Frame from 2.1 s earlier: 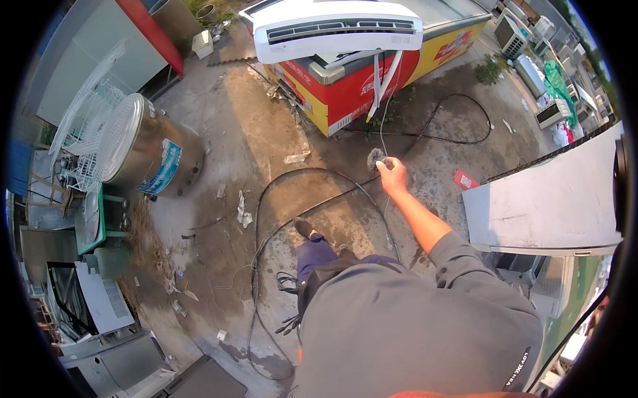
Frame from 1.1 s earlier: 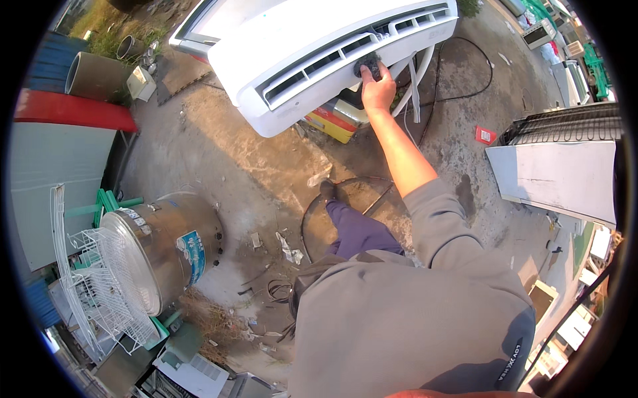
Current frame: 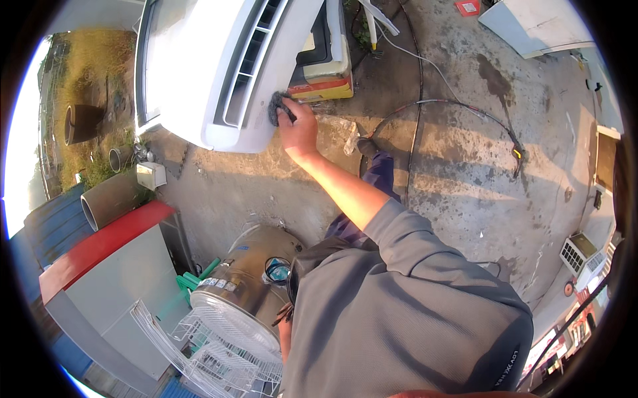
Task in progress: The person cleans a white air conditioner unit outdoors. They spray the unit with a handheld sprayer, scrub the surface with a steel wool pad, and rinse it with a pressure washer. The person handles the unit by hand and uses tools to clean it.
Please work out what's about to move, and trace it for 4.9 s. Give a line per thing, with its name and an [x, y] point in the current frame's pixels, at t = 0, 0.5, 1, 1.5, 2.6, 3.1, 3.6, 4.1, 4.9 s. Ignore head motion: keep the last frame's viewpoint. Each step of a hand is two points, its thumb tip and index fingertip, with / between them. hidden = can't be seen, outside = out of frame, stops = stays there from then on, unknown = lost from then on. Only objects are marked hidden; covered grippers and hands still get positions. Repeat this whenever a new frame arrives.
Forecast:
steel wool pad: [280, 107] [278, 118] [231, 160] [192, 118] [225, 20] outside outside outside outside
left hand: [288, 307]/[287, 303] [297, 301]/[297, 294] [333, 280]/[336, 280] [302, 274]/[306, 272] [273, 270]/[277, 267] [286, 264]/[291, 263] [279, 241]/[283, 240] [247, 231]/[252, 230] [232, 220]/[235, 220]
right hand: [279, 112]/[284, 100] [278, 120]/[284, 109] [239, 170]/[227, 156] [192, 119]/[192, 111] [221, 18]/[222, 10] outside outside outside outside

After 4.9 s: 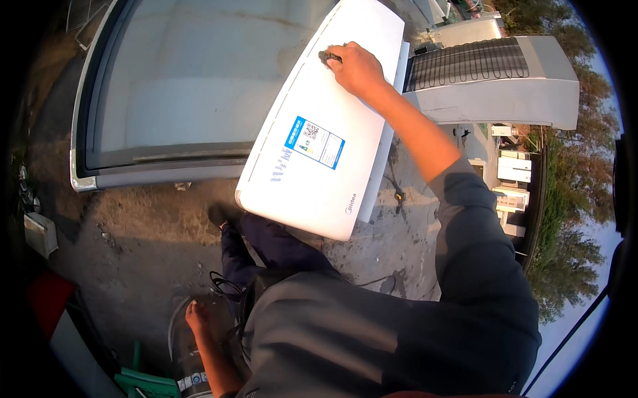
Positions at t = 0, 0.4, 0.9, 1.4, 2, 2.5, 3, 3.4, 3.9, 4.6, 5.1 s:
steel wool pad: [327, 58] [331, 52] [323, 56] [358, 60] [336, 76] [328, 61] [325, 44] [340, 26] [338, 18] [331, 59] [338, 73]
left hand: [193, 300]/[194, 299] [215, 238]/[204, 222] [269, 216]/[241, 199] [265, 214]/[241, 196] [265, 213]/[241, 195] [270, 215]/[242, 198] [270, 214]/[242, 198] [273, 212]/[242, 200] [267, 212]/[241, 200] [264, 207]/[241, 196] [264, 207]/[239, 195]
right hand: [333, 63]/[333, 54] [333, 55]/[336, 49] [325, 64]/[327, 57] [377, 55]/[367, 58] [337, 82]/[343, 68] [332, 68]/[337, 54] [328, 55]/[334, 46] [339, 33]/[347, 24] [338, 22]/[345, 17] [348, 57]/[333, 61] [349, 66]/[346, 64]

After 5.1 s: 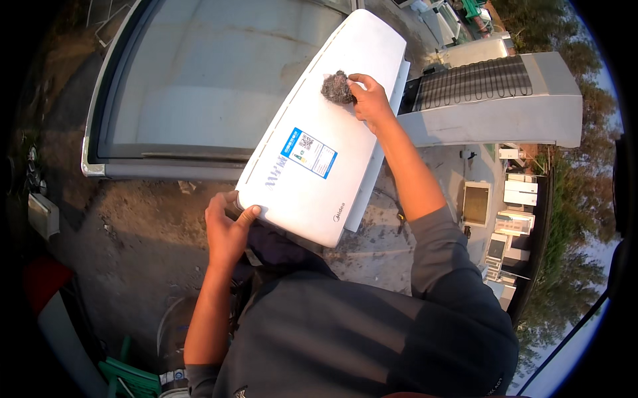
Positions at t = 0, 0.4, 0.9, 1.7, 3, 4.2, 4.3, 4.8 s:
steel wool pad: [338, 89] [340, 85] [264, 95] [144, 95] [328, 56] [326, 67] [330, 72] [334, 78]
left hand: [258, 209]/[237, 196] [258, 207]/[238, 196] [263, 208]/[241, 196] [274, 211]/[247, 197] [263, 212]/[240, 198] stops
right hand: [348, 82]/[345, 79] [351, 78]/[348, 74] [343, 81]/[346, 78] [143, 99]/[157, 82] [334, 68]/[340, 67] [335, 78]/[337, 75] [336, 84]/[339, 80] [337, 85]/[335, 75]

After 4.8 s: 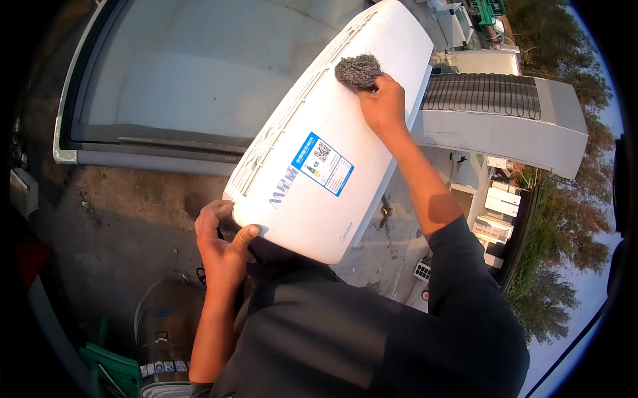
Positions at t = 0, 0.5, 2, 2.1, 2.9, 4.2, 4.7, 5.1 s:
steel wool pad: [358, 72] [368, 49] [362, 72] [366, 66] [363, 87] [370, 60] [351, 84] [355, 56]
left hand: [259, 226]/[233, 208] [254, 228]/[231, 209] [264, 237]/[231, 215] stops
right hand: [360, 81]/[360, 69] [367, 58]/[378, 59] [362, 78]/[370, 89] [364, 76]/[371, 87] [354, 88]/[363, 97] [366, 81]/[372, 87] [353, 90]/[359, 97] [359, 70]/[365, 71]

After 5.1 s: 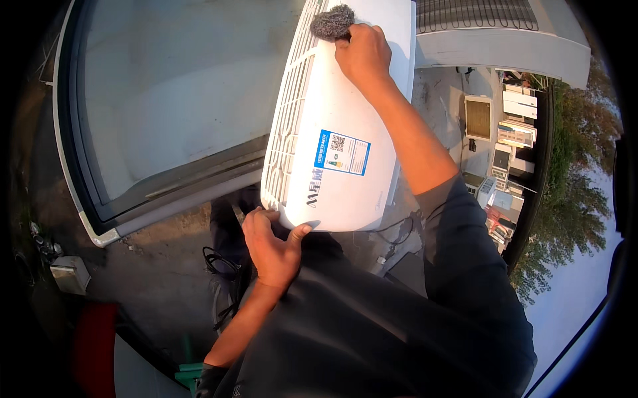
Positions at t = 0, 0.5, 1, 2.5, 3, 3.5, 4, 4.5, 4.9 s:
steel wool pad: [332, 23] [354, 41] [375, 3] [379, 119] [373, 144] [395, 46] [353, 46] [350, 51] [356, 43]
left hand: [311, 227]/[276, 218] [308, 225]/[272, 215] [304, 221]/[274, 215] [356, 124]/[356, 126] [351, 148]/[345, 140] [306, 196]/[287, 168] [311, 224]/[281, 195] [315, 226]/[285, 194] [317, 226]/[285, 193]
right hand: [342, 37]/[347, 35] [357, 55]/[364, 57] [369, 18]/[370, 23] [422, 140]/[375, 106] [372, 161]/[373, 122] [399, 58]/[396, 49] [361, 55]/[356, 49] [360, 58]/[353, 50] [365, 56]/[355, 49]

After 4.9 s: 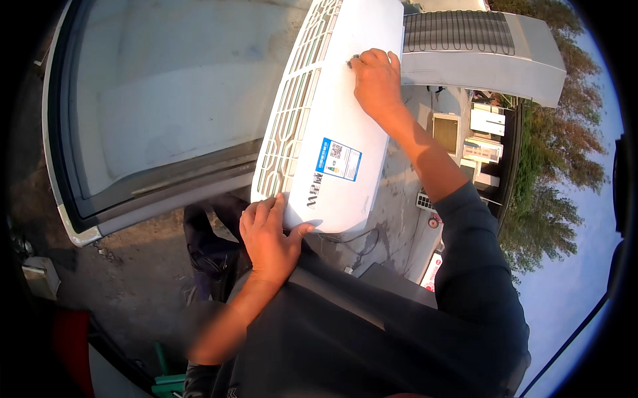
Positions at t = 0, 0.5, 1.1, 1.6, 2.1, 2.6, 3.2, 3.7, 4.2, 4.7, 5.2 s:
steel wool pad: [353, 62] [350, 61] [352, 72] [354, 67] [354, 70] [353, 73] [338, 30] [314, 75] [342, 52] [354, 17] outside
left hand: [309, 228]/[280, 196] [311, 228]/[279, 197] [313, 228]/[280, 197] [312, 229]/[279, 198] [311, 228]/[279, 196] [310, 229]/[278, 196] [310, 230]/[278, 199] [311, 227]/[278, 197] [309, 232]/[277, 202] [315, 235]/[279, 208] [314, 239]/[277, 213]
right hand: [359, 75]/[351, 67] [359, 76]/[349, 68] [361, 88]/[352, 79] [361, 85]/[353, 75] [363, 84]/[355, 72] [361, 83]/[351, 73] [348, 41]/[337, 39] [331, 70]/[319, 72] [353, 58]/[343, 54] [363, 13]/[354, 10] outside

